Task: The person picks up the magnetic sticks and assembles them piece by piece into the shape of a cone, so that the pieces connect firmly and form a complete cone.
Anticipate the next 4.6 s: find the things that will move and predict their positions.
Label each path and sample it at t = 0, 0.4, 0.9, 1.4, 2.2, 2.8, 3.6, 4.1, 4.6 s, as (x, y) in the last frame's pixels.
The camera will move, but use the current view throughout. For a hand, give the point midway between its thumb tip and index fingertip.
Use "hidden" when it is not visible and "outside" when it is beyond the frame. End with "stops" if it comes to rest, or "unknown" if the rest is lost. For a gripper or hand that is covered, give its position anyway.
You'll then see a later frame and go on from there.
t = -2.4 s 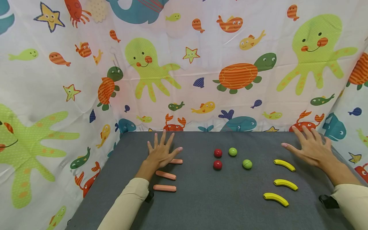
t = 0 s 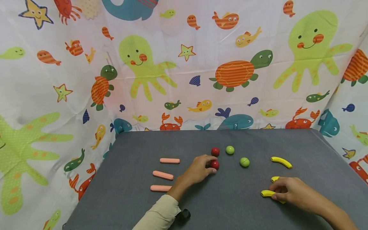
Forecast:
red magnetic ball: (215, 165) (215, 166) (220, 171) (223, 177) (226, 183) (225, 184) (225, 182) (227, 183) (233, 187)
curved yellow magnetic stick: (272, 194) (270, 191) (258, 185) (247, 186) (240, 189) (240, 189) (240, 194) (228, 199) (225, 199)
left hand: (218, 164) (218, 165) (223, 170) (226, 176) (228, 181) (228, 182) (220, 185) (226, 201) (224, 199)
right hand: (270, 193) (267, 190) (256, 184) (245, 185) (238, 188) (236, 189) (225, 181) (226, 183) (231, 187)

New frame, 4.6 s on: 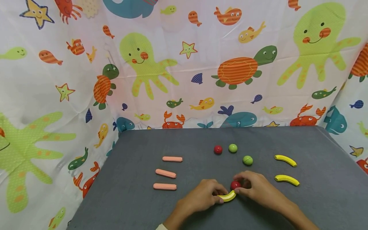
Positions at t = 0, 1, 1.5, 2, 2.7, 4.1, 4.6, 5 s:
curved yellow magnetic stick: (287, 178) (287, 178) (287, 178) (285, 178) (283, 180) (244, 178) stops
left hand: (227, 198) (235, 193) (234, 194) (234, 194) (234, 193) stops
right hand: (234, 186) (250, 180) (271, 172) (277, 175) (280, 179) (243, 174) stops

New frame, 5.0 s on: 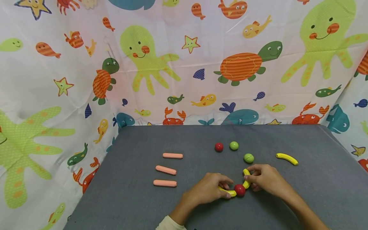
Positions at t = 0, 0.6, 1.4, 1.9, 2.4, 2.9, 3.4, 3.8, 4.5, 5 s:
red magnetic ball: (219, 147) (219, 147) (219, 147) (219, 147) (219, 147) (219, 147) (219, 147) (220, 147) (218, 152) (220, 156)
curved yellow magnetic stick: (228, 192) (229, 195) (242, 203) (244, 204) stops
curved yellow magnetic stick: (247, 178) (247, 178) (239, 176) stops
left hand: (233, 190) (227, 194) (238, 208) (241, 209) (238, 193) (226, 160) (222, 146) (222, 146) (222, 151) (225, 155)
right hand: (245, 174) (244, 174) (236, 172) (234, 173) stops

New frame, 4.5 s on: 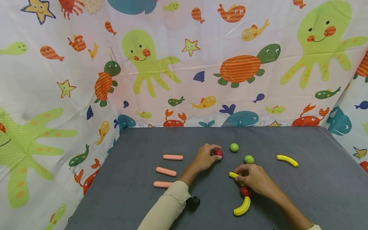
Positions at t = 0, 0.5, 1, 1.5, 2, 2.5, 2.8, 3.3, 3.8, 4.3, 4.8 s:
red magnetic ball: (246, 192) (246, 192) (246, 192) (246, 192) (246, 192) (244, 192) (244, 192) (244, 192) (245, 192) (243, 198) (234, 199)
red magnetic ball: (219, 153) (220, 158) (220, 164) (220, 166) (222, 170) (224, 172) (224, 172) (225, 172) (223, 173) (231, 172) (243, 175)
curved yellow magnetic stick: (244, 208) (244, 208) (244, 208) (242, 206) (243, 208) (243, 208) (243, 208) (242, 208) (242, 208) (234, 207) (219, 195)
curved yellow magnetic stick: (239, 178) (239, 178) (240, 177) (241, 176) (240, 177) (238, 176) (238, 177) (238, 177) (239, 181) (244, 184) (246, 191)
left hand: (223, 152) (225, 157) (225, 163) (224, 166) (225, 169) (227, 171) (226, 172) (229, 172) (240, 201) (234, 207) (220, 193)
right hand: (235, 176) (235, 176) (236, 175) (236, 174) (234, 174) (233, 175) (233, 175) (229, 171) (223, 169) (229, 169) (239, 173)

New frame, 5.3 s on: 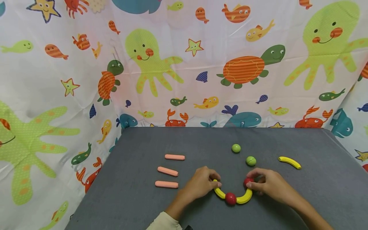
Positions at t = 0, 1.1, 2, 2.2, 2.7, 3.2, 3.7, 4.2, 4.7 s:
red magnetic ball: (231, 199) (212, 185) (210, 179) (210, 179) (208, 178) stops
red magnetic ball: (248, 183) (238, 190) (233, 190) stops
curved yellow magnetic stick: (218, 190) (213, 173) (213, 168) stops
curved yellow magnetic stick: (246, 198) (224, 195) (218, 191) (221, 192) (221, 192) hidden hidden hidden hidden
left hand: (221, 181) (219, 165) (221, 161) (225, 165) (236, 183) (237, 188) stops
right hand: (246, 180) (237, 190) (234, 187) (238, 180) (251, 161) (269, 154) (280, 155) (281, 158) (283, 161)

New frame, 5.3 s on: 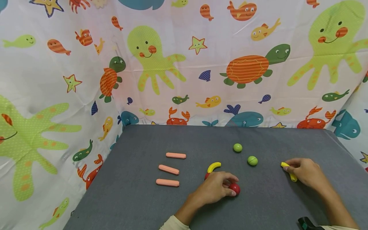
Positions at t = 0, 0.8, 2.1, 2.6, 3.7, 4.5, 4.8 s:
red magnetic ball: (207, 176) (207, 176) (207, 176) (207, 176) (215, 185) (221, 190) (221, 190)
red magnetic ball: (235, 189) (235, 188) (236, 189) (237, 189) (242, 192) (249, 192) (249, 192)
curved yellow magnetic stick: (213, 166) (213, 166) (213, 166) (213, 166) (216, 173) (220, 177) (220, 177)
curved yellow magnetic stick: (290, 171) (274, 166) (245, 178) stops
left hand: (238, 187) (238, 186) (239, 188) (239, 187) (219, 168) (222, 174) (222, 174)
right hand: (285, 164) (271, 160) (244, 171) (244, 173) (245, 175) stops

